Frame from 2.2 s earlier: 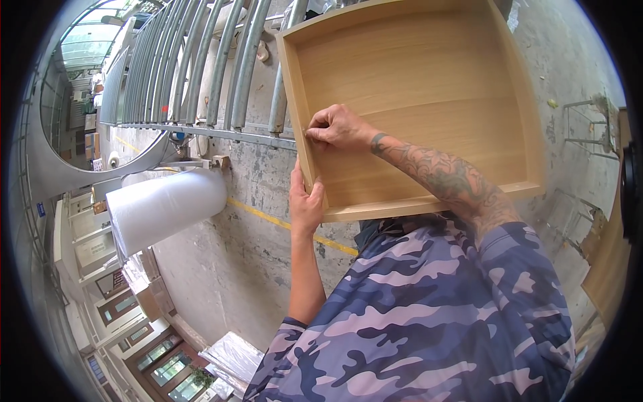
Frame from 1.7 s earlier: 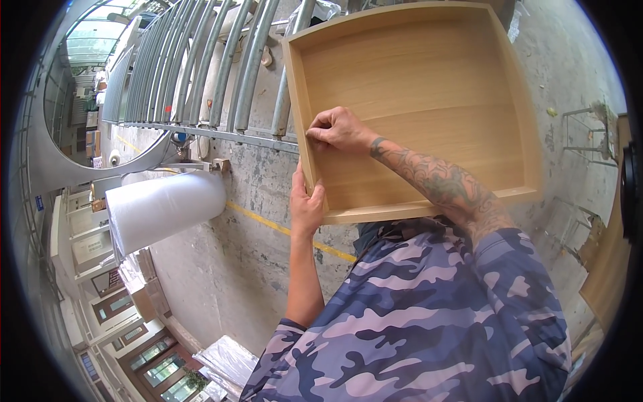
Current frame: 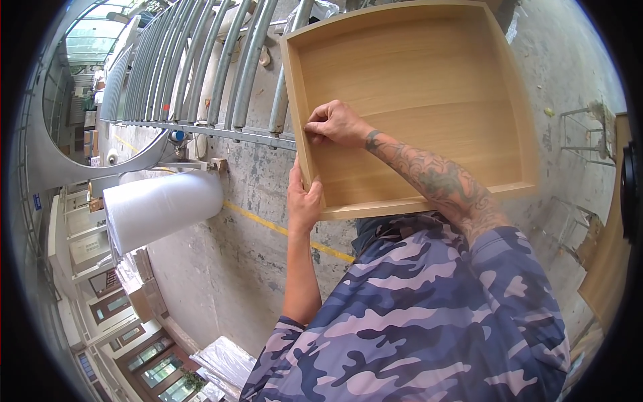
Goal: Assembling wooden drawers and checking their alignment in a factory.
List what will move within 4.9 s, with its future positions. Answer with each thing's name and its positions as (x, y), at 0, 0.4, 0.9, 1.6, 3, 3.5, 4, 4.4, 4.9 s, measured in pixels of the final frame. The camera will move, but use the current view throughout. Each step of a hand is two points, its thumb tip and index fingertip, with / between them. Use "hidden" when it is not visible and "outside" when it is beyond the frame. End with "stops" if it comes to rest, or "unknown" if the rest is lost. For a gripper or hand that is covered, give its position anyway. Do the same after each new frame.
left hand: (317, 177)/(303, 151) (318, 176)/(305, 150) (320, 177)/(305, 150) (320, 177)/(305, 151) (319, 178)/(306, 151) (319, 176)/(305, 151) (317, 177)/(304, 151) (322, 168)/(308, 144) (301, 129)/(288, 117)
right hand: (308, 123)/(309, 128) (309, 119)/(309, 124) (309, 121)/(311, 126) (308, 120)/(311, 122) (309, 120)/(311, 116) (311, 123)/(313, 119) (314, 107)/(311, 104) (324, 89)/(320, 87) (442, 117)/(440, 110)

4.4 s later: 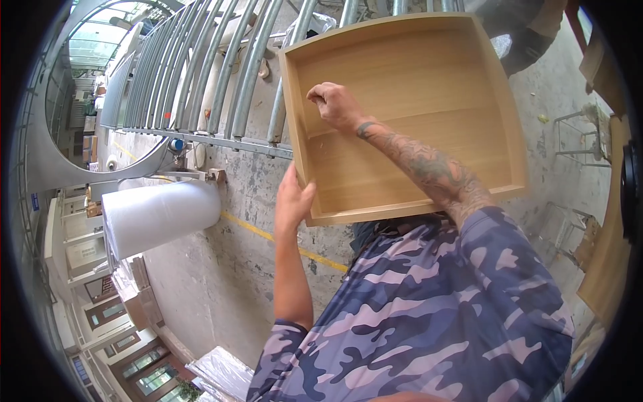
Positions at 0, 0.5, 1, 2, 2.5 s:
light wooden drawer: (402, 119) (391, 117) (405, 108) (385, 125) (368, 121)
left hand: (313, 180)/(300, 158) (293, 143)/(280, 132) (286, 144)/(276, 129) (296, 148)/(286, 139) (285, 99)/(298, 96)
right hand: (314, 105)/(309, 102) (426, 127)/(424, 120) (486, 125)/(503, 92) (500, 119)/(508, 109) (515, 85)/(503, 87)

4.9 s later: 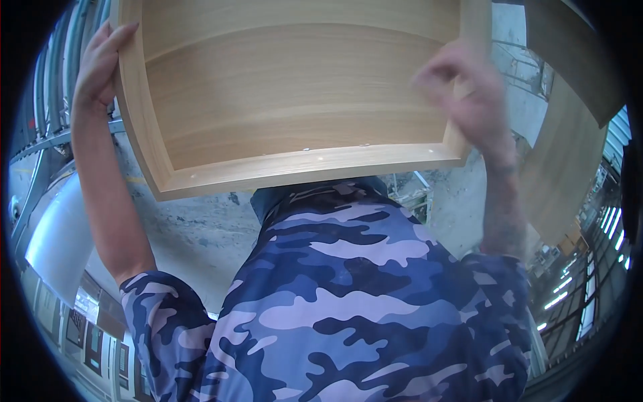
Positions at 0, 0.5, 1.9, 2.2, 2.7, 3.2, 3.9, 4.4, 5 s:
light wooden drawer: (299, 55) (289, 74) (306, 13) (300, 15) (303, 15) outside outside stops
left hand: (132, 26)/(138, 16) (130, 10)/outside (151, 34)/(129, 18) (141, 97)/(119, 77) (158, 121)/(139, 88) (124, 73)/(113, 42) (132, 60)/(100, 35) (395, 74)/(388, 27) (475, 102)/(497, 68)
right hand: (433, 73)/(445, 62) (341, 139)/(358, 133) (532, 107)/(525, 113) (481, 164)/(477, 167) (464, 86)/(462, 75) (437, 103)/(443, 80) (312, 206)/(319, 205) (427, 226)/(431, 220) (414, 207)/(411, 208)

